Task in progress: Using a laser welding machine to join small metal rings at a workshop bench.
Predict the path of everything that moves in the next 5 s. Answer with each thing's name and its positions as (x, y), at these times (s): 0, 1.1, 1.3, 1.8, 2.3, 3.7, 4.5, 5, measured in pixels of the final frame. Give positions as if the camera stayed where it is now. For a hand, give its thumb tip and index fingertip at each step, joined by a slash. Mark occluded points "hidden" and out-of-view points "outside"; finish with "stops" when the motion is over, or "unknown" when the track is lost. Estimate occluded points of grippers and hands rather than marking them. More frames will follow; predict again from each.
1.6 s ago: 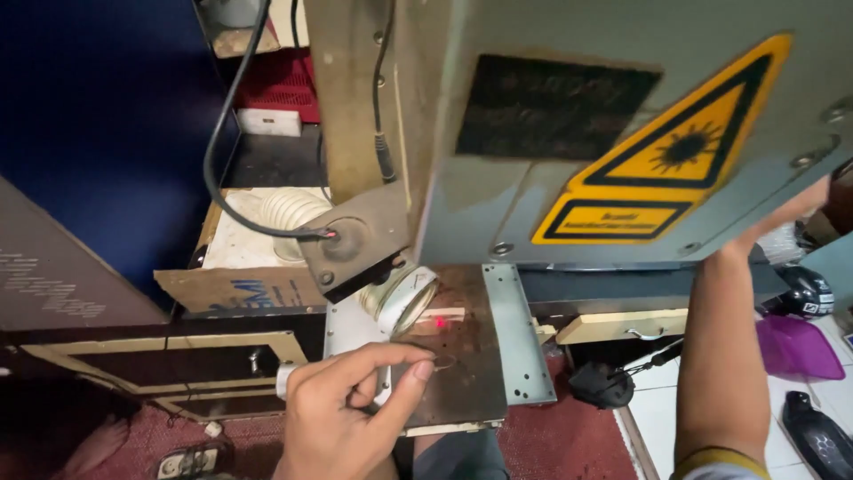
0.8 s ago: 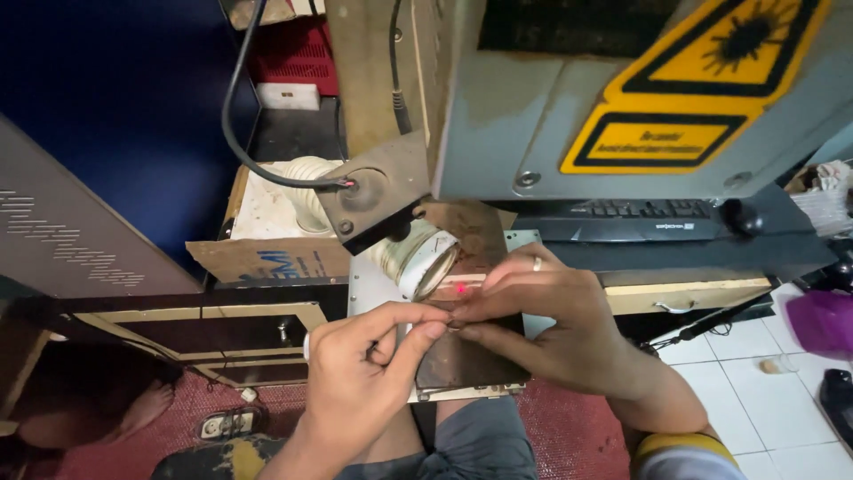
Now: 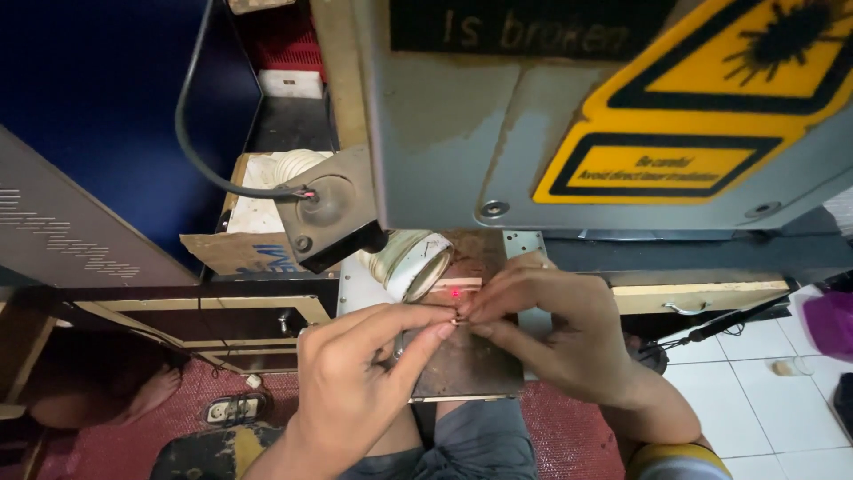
small metal ring: (460, 321) (448, 295) (451, 289) (454, 281) (458, 284) stops
left hand: (447, 324)/(450, 314) (431, 318)/(431, 318) (421, 319)/(412, 322) (441, 277)/(433, 305) (413, 282)/(419, 342) (419, 362)/(397, 304) stops
right hand: (473, 323)/(473, 320) (458, 296)/(463, 290) (461, 290)/(466, 288) (464, 285)/(466, 280) (467, 288)/(464, 282) (527, 388)/(510, 264) stops

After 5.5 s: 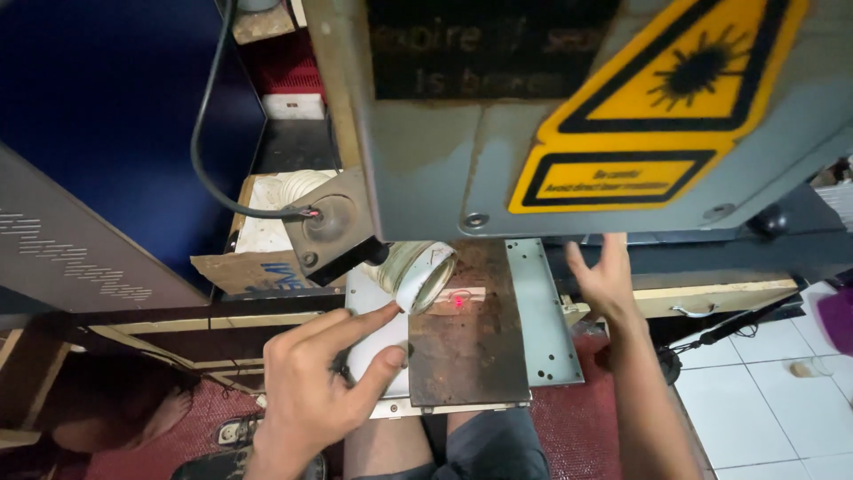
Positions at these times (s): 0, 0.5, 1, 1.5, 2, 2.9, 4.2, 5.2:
small metal ring: hidden hidden hidden hidden hidden hidden (465, 338) (456, 297)
left hand: (401, 350)/(394, 306) (367, 339)/(383, 316) (359, 335)/(362, 313) (374, 335)/(364, 325) (447, 340)/(453, 307) (441, 359)/(405, 300) (444, 349)/(447, 338) (429, 298)/(439, 302)
right hand: (563, 261)/(574, 232) (553, 260)/(591, 248) (565, 254)/(598, 250) (539, 268)/(540, 254) (465, 268)/(471, 264) (432, 357)/(410, 352) (480, 338)/(482, 320) (470, 296)/(476, 293)

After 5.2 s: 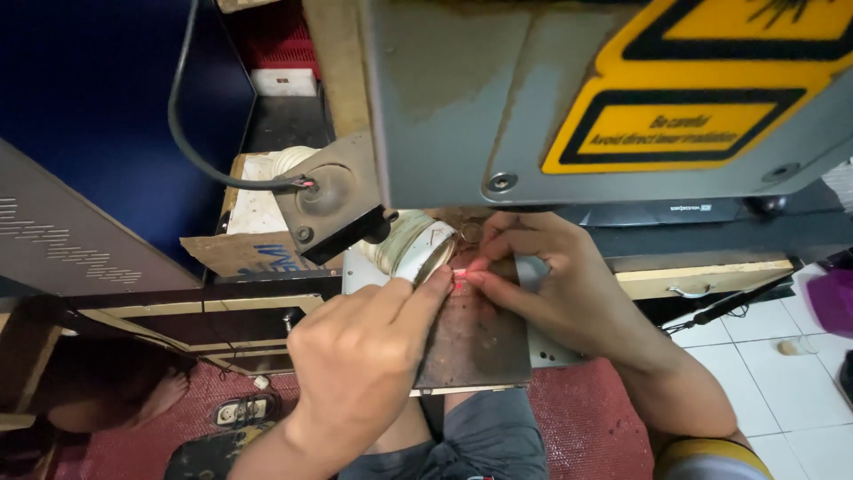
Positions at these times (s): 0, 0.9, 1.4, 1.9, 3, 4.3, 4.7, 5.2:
bunch of small metal rings: hidden hidden (342, 349) (340, 349) (344, 351) hidden hidden (403, 347)
left hand: (432, 277)/(441, 281) (433, 300)/(419, 298) (421, 348)/(398, 299) (422, 350)/(397, 299) (410, 346)/(394, 290) (368, 310)/(370, 291) (410, 320)/(414, 302) (459, 321)/(453, 253)
right hand: (472, 275)/(479, 271) (507, 302)/(504, 245) (532, 372)/(512, 252) (530, 369)/(511, 248) (574, 240)/(564, 207) (570, 230)/(595, 225) (536, 252)/(539, 237) (473, 238)/(469, 217)

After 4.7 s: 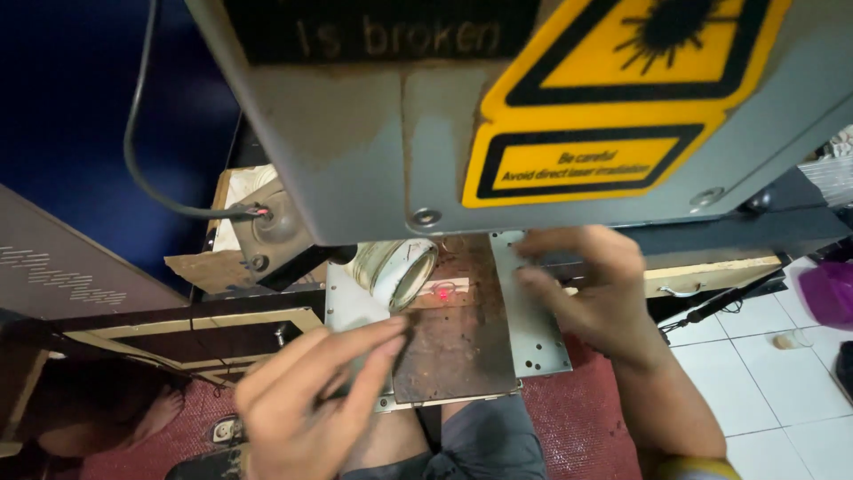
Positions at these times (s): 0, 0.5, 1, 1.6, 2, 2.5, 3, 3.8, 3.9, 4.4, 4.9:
small metal ring: hidden hidden hidden (423, 350) (449, 323) (440, 288) stops
bunch of small metal rings: hidden (388, 363) (395, 360) hidden hidden hidden hidden (320, 365) (325, 362) (329, 366) (297, 366)
left hand: (394, 336)/(397, 318) (445, 334)/(434, 266) (425, 349)/(411, 251) (433, 351)/(441, 284) (434, 333)/(432, 321) (407, 301)/(417, 295) (423, 278)/(419, 311) (407, 367)/(376, 310) (407, 367)/(378, 302) (403, 362)/(381, 310) (356, 354)/(365, 308)
right hand: (521, 261)/(525, 246) (458, 249)/(453, 228) (436, 351)/(416, 345) (438, 345)/(437, 341) (455, 324)/(460, 318) (448, 285)/(458, 283) (452, 285)/(455, 282) (514, 375)/(494, 252) (517, 386)/(490, 257) (516, 389)/(491, 260) (553, 228)/(579, 223)

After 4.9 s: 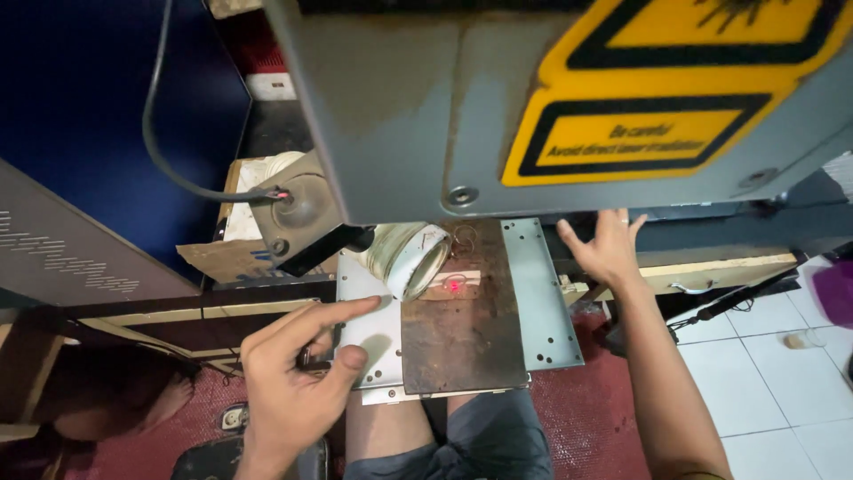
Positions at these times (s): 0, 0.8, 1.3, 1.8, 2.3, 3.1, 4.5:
bunch of small metal rings: (305, 357) (293, 361) (328, 364) (393, 358) (408, 357) (432, 366) (382, 358)
left hand: (365, 346)/(373, 300) (352, 316)/(347, 294) (390, 319)/(388, 297) (454, 345)/(435, 262) (501, 402)/(432, 231) (506, 400)/(480, 265) (447, 324)/(452, 300)
right hand: (562, 223)/(588, 218) (580, 222)/(611, 220) (544, 250)/(541, 241) (458, 273)/(464, 270) (481, 260)/(487, 256) (468, 361)/(439, 352) (477, 307)/(488, 298)

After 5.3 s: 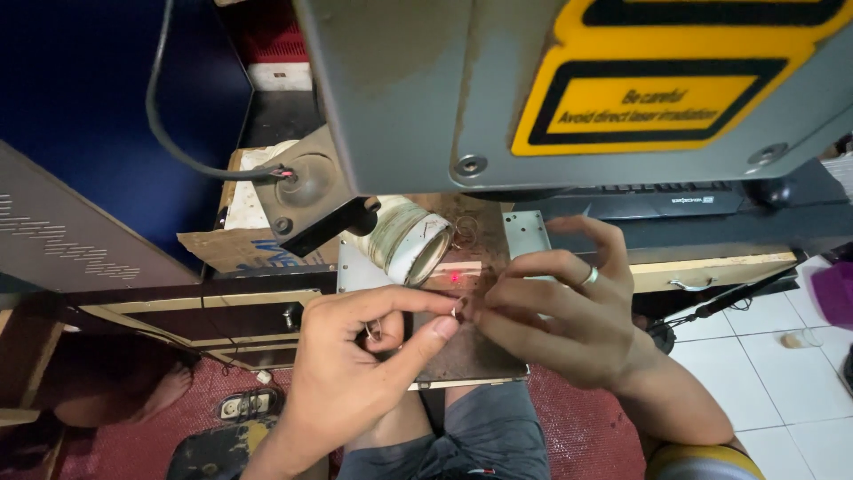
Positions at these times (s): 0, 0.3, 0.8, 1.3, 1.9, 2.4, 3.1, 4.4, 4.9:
small metal ring: (458, 309) (462, 306) (461, 292) (455, 269) (470, 299) (453, 272) (457, 269) (457, 276) (457, 276)
bunch of small metal rings: (371, 332) (376, 333) (392, 340) (388, 337) (383, 333) (371, 350) hidden hidden hidden
metal work plate with dark center strip: (467, 333) (467, 333) (467, 333) (467, 333) (467, 333) (467, 333) (467, 333) (462, 311) (463, 316)
left hand: (450, 316)/(456, 303) (447, 311)/(451, 304) (441, 299)/(447, 293) (438, 275)/(432, 279) (456, 309)/(457, 306) (427, 293)/(432, 276) (448, 265)/(434, 280) (417, 359)/(395, 301) (412, 358)/(392, 301)
right hand: (486, 293)/(482, 319) (481, 308)/(476, 307) (469, 289)/(472, 287) (471, 265)/(475, 258) (492, 312)/(482, 310) (472, 271)/(476, 266) (467, 267)/(474, 257) (525, 369)/(510, 260) (526, 369)/(509, 262)

